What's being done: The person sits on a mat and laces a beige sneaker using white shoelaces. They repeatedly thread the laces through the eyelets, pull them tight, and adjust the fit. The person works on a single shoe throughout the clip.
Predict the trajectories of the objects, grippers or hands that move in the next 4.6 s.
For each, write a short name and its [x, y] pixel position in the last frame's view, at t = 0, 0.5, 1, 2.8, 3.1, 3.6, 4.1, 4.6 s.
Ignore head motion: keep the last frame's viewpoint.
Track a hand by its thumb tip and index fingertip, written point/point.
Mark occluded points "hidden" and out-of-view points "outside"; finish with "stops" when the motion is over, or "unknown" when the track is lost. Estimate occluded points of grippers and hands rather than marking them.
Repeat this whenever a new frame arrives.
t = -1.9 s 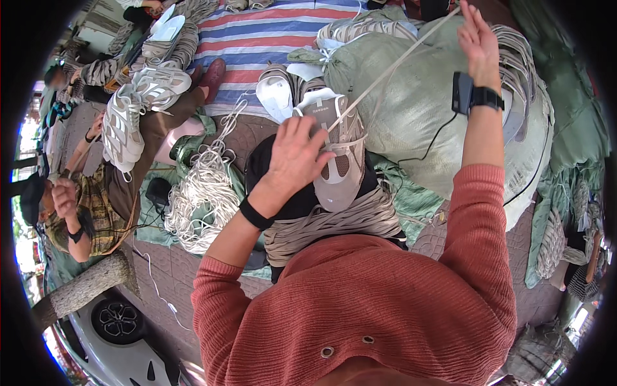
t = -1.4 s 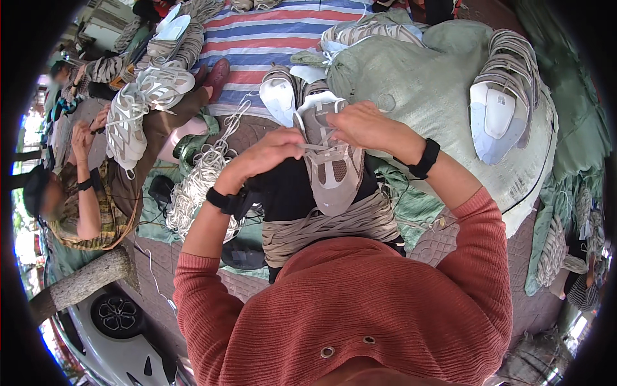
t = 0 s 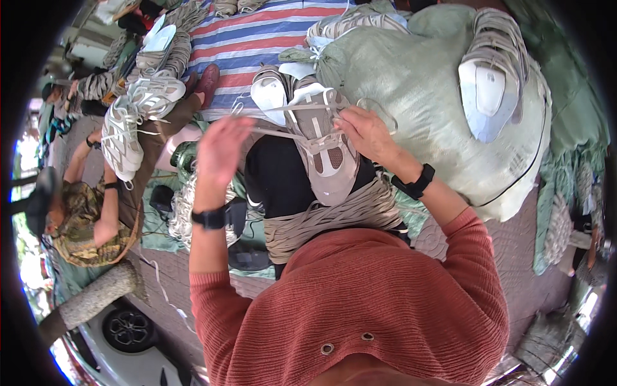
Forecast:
beige sneaker upper: [324, 147] [319, 146] [325, 148] [323, 154] [317, 154] [325, 147] [329, 138] [337, 139]
flat off-white shoelace: [304, 133] [311, 146] [336, 140] [322, 147] [264, 145] [268, 147] [235, 151] [319, 140]
left hand: [224, 122]/[234, 123] [205, 188]/[197, 191] [325, 122]/[326, 128] [300, 124]/[302, 121] [77, 145]/[72, 153] [75, 185]/[79, 179] [75, 209]/[76, 216] [169, 250]/[166, 242]
right hand: [340, 124]/[344, 124] [349, 136]/[344, 142] [346, 133]/[347, 140] [336, 140]/[337, 121] [340, 133]/[341, 127] [334, 128]/[333, 120] [305, 159]/[301, 157] [510, 83]/[510, 82]

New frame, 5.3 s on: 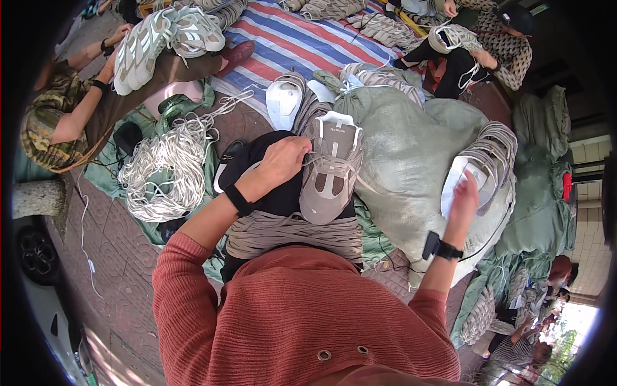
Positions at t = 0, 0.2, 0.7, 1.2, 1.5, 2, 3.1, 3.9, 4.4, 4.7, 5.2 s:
beige sneaker upper: [331, 168] [331, 168] [328, 173] [326, 172] [326, 172] [326, 171] [325, 173] [321, 170] stops
flat off-white shoelace: [333, 163] [338, 162] [323, 156] [319, 157] [318, 156] [317, 156] [321, 158] [374, 151] [330, 161] [342, 153] [341, 158]
left hand: [305, 151]/[308, 149] [305, 153]/[309, 150] [309, 152]/[306, 149] [309, 150]/[304, 148] [308, 152]/[304, 151] [309, 149]/[303, 148] [307, 152]/[305, 150] [308, 151]/[308, 151] [307, 157]/[312, 145] [315, 159]/[328, 139] [327, 131]/[329, 128]
right hand: [469, 180]/[465, 172] [371, 143]/[368, 142] [329, 151]/[325, 146] [327, 156]/[325, 153] [322, 156]/[325, 153] [322, 158]/[326, 153] [326, 155]/[319, 148] [524, 144]/[521, 134] [338, 154]/[343, 146] [356, 119]/[358, 124] [358, 155]/[354, 159]

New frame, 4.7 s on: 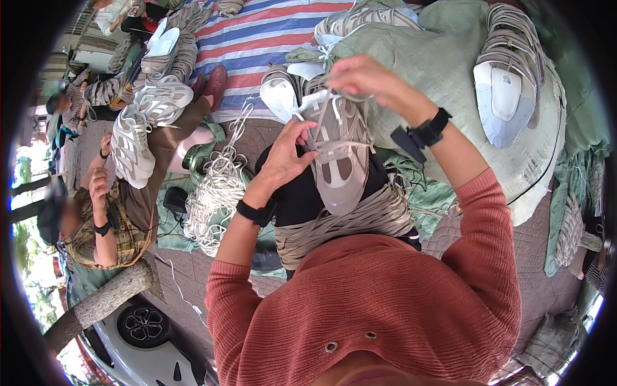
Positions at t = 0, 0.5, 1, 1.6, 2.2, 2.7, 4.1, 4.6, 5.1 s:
flat off-white shoelace: [335, 135] [339, 139] [325, 144] [338, 144] [339, 149] [312, 137] [339, 153] [332, 150] [330, 146]
left hand: [315, 153]/[316, 128] [309, 123]/[309, 118] [237, 175]/[233, 184] [329, 140]/[329, 134] [334, 141]/[337, 134] [216, 107]/[211, 104] [326, 156]/[327, 153] [320, 147]/[319, 141] [318, 146]/[313, 138]
right hand: [328, 93]/[335, 96] [356, 126]/[355, 130] [360, 140]/[356, 142] [352, 139]/[351, 143] [346, 142]/[351, 144] [345, 137]/[345, 124] [347, 130]/[337, 118] [343, 138]/[338, 136] [353, 135]/[345, 130]

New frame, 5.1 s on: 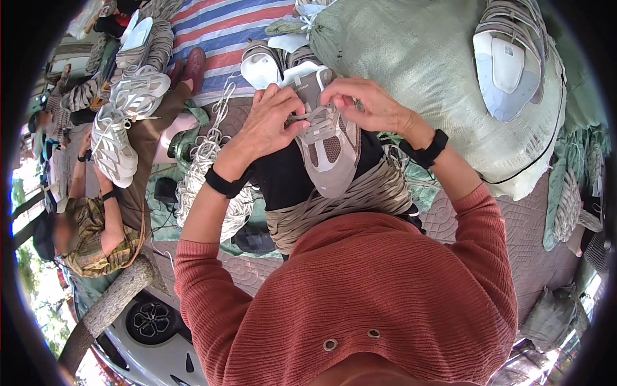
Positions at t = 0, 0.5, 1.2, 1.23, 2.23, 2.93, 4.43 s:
flat off-white shoelace: [317, 123] [304, 119] [306, 127] [306, 127] [317, 124] [315, 120] [328, 106]
left hand: [304, 123]/[299, 115] [266, 97]/[261, 94] [330, 162]/[332, 137] [331, 164]/[334, 138] [302, 121]/[298, 115] [297, 119]/[293, 120] [301, 114]/[303, 102]
right hand: [342, 108]/[333, 104] [336, 116]/[326, 107] [327, 116]/[325, 110] [327, 118]/[326, 112] [341, 124]/[339, 116] [317, 90]/[315, 86] [353, 70]/[336, 85]

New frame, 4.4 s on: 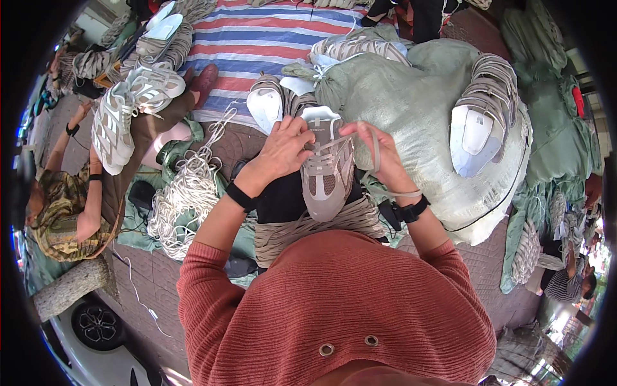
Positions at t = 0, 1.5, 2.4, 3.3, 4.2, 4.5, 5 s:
flat off-white shoelace: [335, 150] [310, 151] [315, 158] [307, 166] [346, 122] [358, 125] [337, 145]
left hand: [306, 151]/[310, 142] [156, 206]/[157, 198] [278, 154]/[281, 154] [297, 158]/[295, 158] [299, 154]/[294, 167] [298, 146]/[304, 140] [302, 153]/[302, 147]
right hand: [362, 125]/[345, 134] [391, 67]/[378, 67] [306, 114]/[300, 115] [313, 154]/[306, 151] [444, 52]/[431, 40] [511, 66]/[508, 58] [377, 87]/[369, 87]

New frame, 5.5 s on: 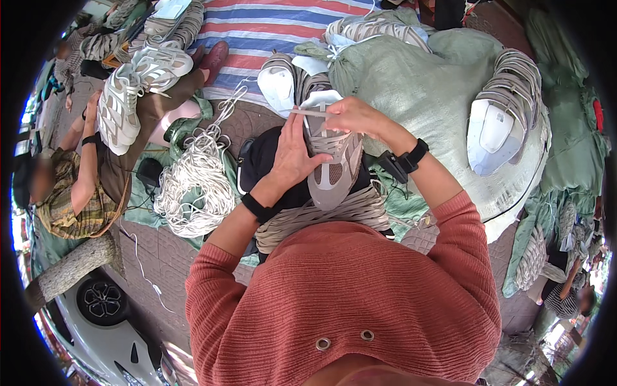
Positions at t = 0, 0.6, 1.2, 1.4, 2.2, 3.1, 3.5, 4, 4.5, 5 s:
flat off-white shoelace: [328, 133] [342, 130] [326, 139] [313, 141] [333, 143] [330, 148] [329, 148] [300, 131] [282, 123] [327, 146]
left hand: [326, 157]/[301, 106] [327, 130]/[326, 123] [202, 194]/[203, 218] [261, 152]/[257, 138] [331, 124]/[329, 118] [322, 138]/[325, 131] [323, 140]/[328, 132] [210, 75]/[208, 73] [70, 88]/[69, 92] [317, 136]/[314, 129]
right hand: [328, 128]/[334, 129] [363, 102]/[359, 110] [360, 136]/[355, 138] [350, 135]/[344, 138] [343, 129]/[342, 133] [341, 141]/[339, 144] [342, 142]/[343, 133] [341, 134]/[340, 125] [342, 132]/[339, 124] [353, 128]/[330, 112]

